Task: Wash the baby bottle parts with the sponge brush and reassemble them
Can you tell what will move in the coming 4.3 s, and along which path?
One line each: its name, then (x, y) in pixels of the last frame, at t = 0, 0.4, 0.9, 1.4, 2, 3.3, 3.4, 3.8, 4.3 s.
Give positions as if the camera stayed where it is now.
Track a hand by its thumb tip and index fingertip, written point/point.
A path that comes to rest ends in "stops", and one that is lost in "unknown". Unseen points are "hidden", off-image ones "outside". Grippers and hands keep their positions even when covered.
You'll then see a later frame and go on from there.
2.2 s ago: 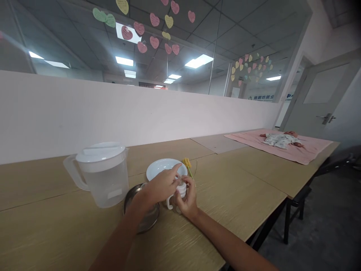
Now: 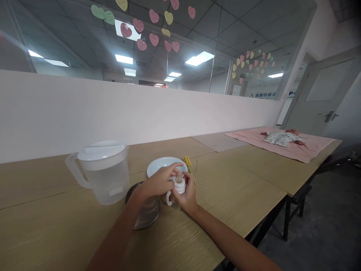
left hand: (175, 183)/(185, 166) (181, 178)/(186, 169) (180, 179)/(184, 165) (180, 179)/(187, 166) (180, 180)/(183, 168) (179, 177)/(180, 165) (174, 174)/(175, 168) (147, 179)/(145, 186) (146, 190)/(149, 192)

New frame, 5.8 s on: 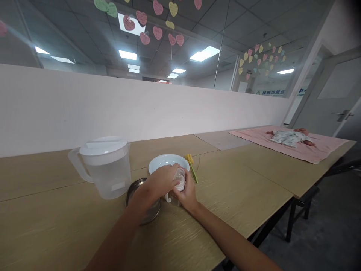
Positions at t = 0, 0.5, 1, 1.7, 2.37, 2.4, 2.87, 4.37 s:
left hand: (177, 180)/(182, 174) (176, 182)/(182, 175) (176, 183)/(180, 173) (177, 201)/(165, 182) (180, 203)/(173, 183) (179, 203)/(172, 183) (179, 203)/(166, 182) (179, 204)/(172, 184)
right hand: (173, 185)/(180, 169) (174, 184)/(181, 170) (174, 184)/(181, 171) (179, 182)/(180, 170) (180, 187)/(179, 173) (180, 189)/(180, 173) unknown

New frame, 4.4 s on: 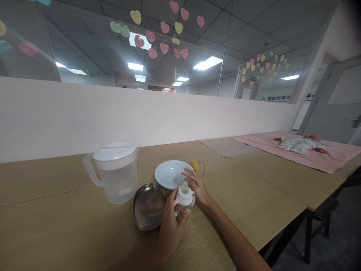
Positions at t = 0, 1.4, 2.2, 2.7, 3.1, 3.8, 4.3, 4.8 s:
clear baby bottle with white handles: (183, 208) (183, 210) (180, 212) (180, 207) (180, 206) (183, 202) (185, 203) (202, 198)
white screw collar ring: (184, 195) (186, 195) (184, 198) (192, 170) (183, 143) (180, 157) (179, 168) (185, 139)
silicone nipple with straw: (185, 188) (186, 188) (183, 195) (192, 169) (182, 138) (179, 153) (177, 165) (184, 133)
clear dome bottle cap: (182, 178) (166, 180) (166, 180) (166, 180) (166, 180) (166, 180) (166, 180) hidden
left hand: (186, 211)/(178, 190) (186, 212)/(180, 191) (186, 211)/(180, 192) (183, 216)/(177, 194) (182, 217)/(177, 194) (184, 213)/(181, 191) (186, 214)/(182, 192) (189, 160)/(174, 144)
right hand: (188, 179)/(182, 175) (195, 184)/(192, 171) (184, 203)/(180, 188) (187, 174)/(194, 163) (180, 140)/(182, 139) (176, 154)/(179, 155) (176, 166)/(179, 168) (182, 137)/(178, 137)

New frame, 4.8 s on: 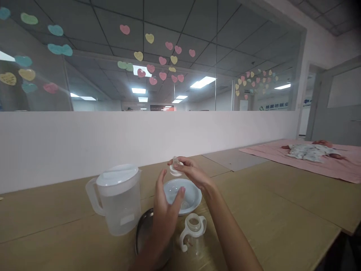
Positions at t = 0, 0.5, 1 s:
white screw collar ring: (177, 169) (172, 178) (182, 183)
silicone nipple with straw: (175, 162) (171, 169) (189, 162)
left hand: (181, 191)/(167, 173) (176, 179)/(173, 172) (187, 189)/(183, 180)
right hand: (173, 167)/(170, 166) (165, 172)/(171, 175) (186, 163)/(186, 164)

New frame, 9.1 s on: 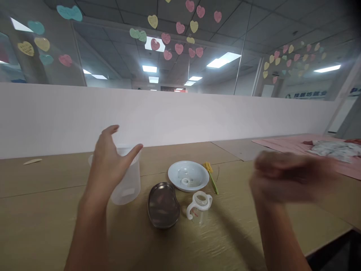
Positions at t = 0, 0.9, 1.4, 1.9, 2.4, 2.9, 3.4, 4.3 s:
silicone nipple with straw: hidden hidden hidden (187, 164) (179, 155) (179, 152) (176, 149) (180, 152)
yellow sponge brush with green handle: (212, 176) (215, 168) (215, 162) (209, 157) (201, 162) (198, 165) (194, 169) (202, 165)
left hand: (142, 146)/(122, 128) (199, 181)/(193, 187) (195, 181)/(189, 186) (194, 172)/(191, 165) (183, 156)/(183, 155) (183, 154)/(184, 152) (178, 150)/(179, 149) (184, 154)/(185, 154)

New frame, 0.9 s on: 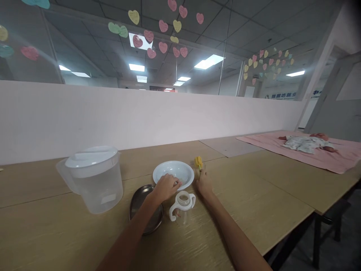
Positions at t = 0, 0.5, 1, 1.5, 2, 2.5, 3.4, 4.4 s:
silicone nipple with straw: hidden hidden (170, 166) (161, 157) (161, 154) (157, 151) (162, 154) (165, 154)
yellow sponge brush with green handle: (200, 167) (199, 162) (192, 157) (184, 163) (181, 166) (178, 170) (185, 166) (186, 161)
left hand: (182, 183)/(177, 189) (178, 183)/(173, 188) (176, 174)/(174, 166) (164, 158)/(165, 157) (164, 155)/(166, 154) (159, 152)/(161, 150) (165, 156)/(167, 156) (169, 159)/(166, 158)
right hand: (201, 181)/(199, 172) (204, 175)/(202, 167) (200, 169)/(196, 168) (195, 173)/(192, 174) (192, 175)/(189, 176) (191, 175)/(190, 181) (196, 174)/(195, 178) (197, 171)/(195, 171)

